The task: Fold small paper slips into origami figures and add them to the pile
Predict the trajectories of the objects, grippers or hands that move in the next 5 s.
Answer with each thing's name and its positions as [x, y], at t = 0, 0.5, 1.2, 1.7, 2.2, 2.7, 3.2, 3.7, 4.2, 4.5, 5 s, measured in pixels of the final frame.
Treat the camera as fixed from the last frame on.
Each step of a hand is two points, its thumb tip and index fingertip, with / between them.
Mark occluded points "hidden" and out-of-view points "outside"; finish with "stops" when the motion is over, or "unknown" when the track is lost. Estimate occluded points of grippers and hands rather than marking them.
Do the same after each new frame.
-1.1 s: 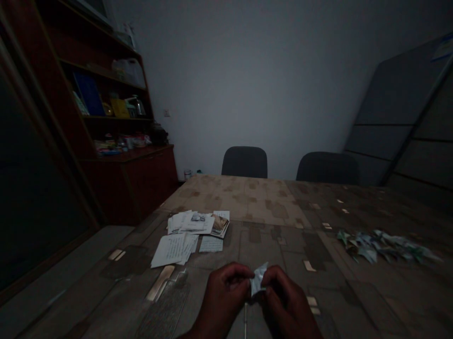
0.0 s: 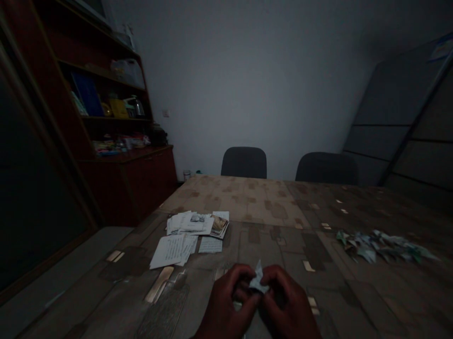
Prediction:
small folded paper origami piece: [258, 279] [255, 282] [254, 283] [253, 286] [262, 289] [265, 299] [263, 300] [263, 299] [259, 294] [262, 295] [259, 292]
left hand: [255, 295]/[257, 284] [249, 293]/[255, 273] [256, 292]/[258, 277] [257, 293]/[259, 284] [264, 296]/[265, 285] [260, 293]/[264, 286] [266, 322]/[264, 287] [266, 309]/[270, 292] [267, 310]/[266, 290] [268, 311]/[266, 284] [251, 308]/[260, 277]
right hand: [265, 292]/[262, 291] [261, 297]/[256, 300] [263, 299]/[254, 302] [265, 298]/[254, 299] [273, 293]/[263, 294] [273, 300]/[261, 297] [272, 305]/[262, 303] [268, 302]/[262, 303] [271, 299]/[264, 302] [274, 298]/[263, 296] [263, 302]/[259, 296]

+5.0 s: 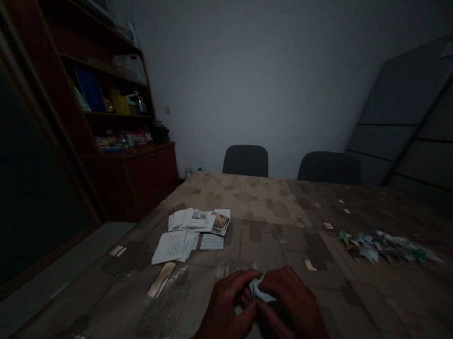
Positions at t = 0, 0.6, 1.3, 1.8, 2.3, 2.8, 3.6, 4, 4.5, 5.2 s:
left hand: [252, 305]/[261, 275] [258, 305]/[266, 280] [259, 291]/[263, 269] [260, 293]/[263, 273] [256, 295]/[255, 270] [259, 292]/[255, 292] [258, 291]/[258, 284] [255, 291]/[260, 288] [256, 289]/[257, 266] [254, 289]/[259, 278]

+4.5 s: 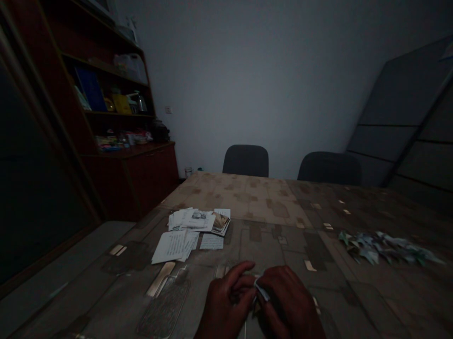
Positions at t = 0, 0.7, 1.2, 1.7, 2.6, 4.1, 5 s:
small folded paper origami piece: [260, 288] [258, 287] [259, 284] [259, 284] [257, 283] [260, 289] [259, 300]
left hand: [256, 289]/[257, 266] [254, 289]/[259, 278] [254, 293]/[261, 291] [255, 292]/[259, 295] [256, 288]/[254, 290] [262, 292]/[260, 301] [258, 294]/[254, 306]
right hand: [266, 297]/[257, 290] [265, 293]/[260, 296] [264, 293]/[259, 296] [265, 290]/[262, 295] [264, 289]/[261, 295] [264, 285]/[269, 295] [264, 284]/[267, 297]

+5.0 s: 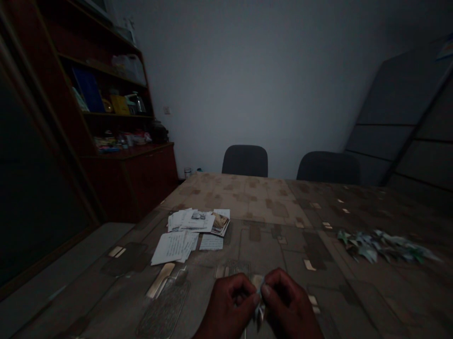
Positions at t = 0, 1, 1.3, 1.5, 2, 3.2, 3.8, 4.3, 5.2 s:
small folded paper origami piece: [259, 299] [251, 272] [249, 269] [255, 278] [256, 276] [257, 282] [258, 290] [256, 296] [257, 295]
left hand: [258, 294]/[254, 306] [250, 268]/[246, 277] [254, 276]/[246, 278] [258, 286]/[247, 287] [255, 278]/[248, 289] [257, 291]/[254, 290] [256, 286]/[256, 294] [256, 280]/[253, 289] [260, 285]/[256, 288]
right hand: [263, 284]/[267, 297] [251, 295]/[253, 303] [258, 281]/[258, 286] [257, 284]/[260, 292] [257, 284]/[261, 297] [260, 288]/[260, 292] [261, 286]/[262, 295] [265, 284]/[258, 296] [264, 280]/[263, 294]

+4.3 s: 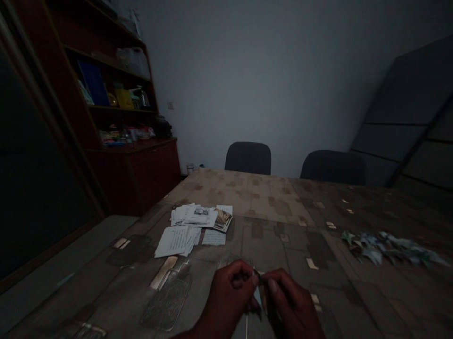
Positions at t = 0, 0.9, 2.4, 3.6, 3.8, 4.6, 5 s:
small folded paper origami piece: [258, 292] [259, 291] [258, 292] [259, 292] [259, 290] [259, 277] [258, 282]
left hand: [259, 277]/[255, 285] [262, 282]/[258, 284] [263, 280]/[257, 290] [259, 286]/[258, 287] [260, 285]/[255, 282] [262, 281]/[251, 278] [256, 281]/[257, 278]
right hand: [268, 281]/[260, 292] [267, 276]/[265, 290] [263, 283]/[268, 295] [268, 284]/[269, 294] [273, 281]/[264, 276] [270, 279]/[267, 280] [265, 285]/[263, 287]

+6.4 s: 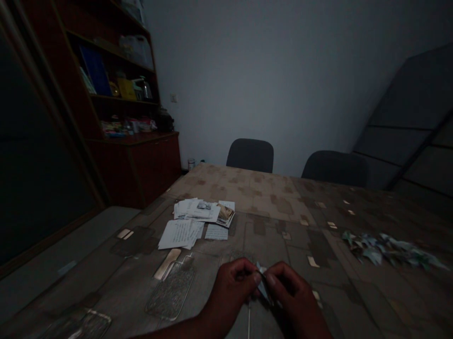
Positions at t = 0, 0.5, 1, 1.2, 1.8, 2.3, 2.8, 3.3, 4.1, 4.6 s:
left hand: [262, 274]/[260, 282] [262, 274]/[260, 281] [263, 275]/[261, 285] [264, 275]/[262, 286] [263, 271]/[260, 287] [262, 265]/[257, 284] [263, 267]/[258, 285] [270, 291]/[260, 274] [264, 300]/[261, 277] [263, 300]/[264, 278]
right hand: [267, 273]/[268, 287] [264, 278]/[266, 286] stops

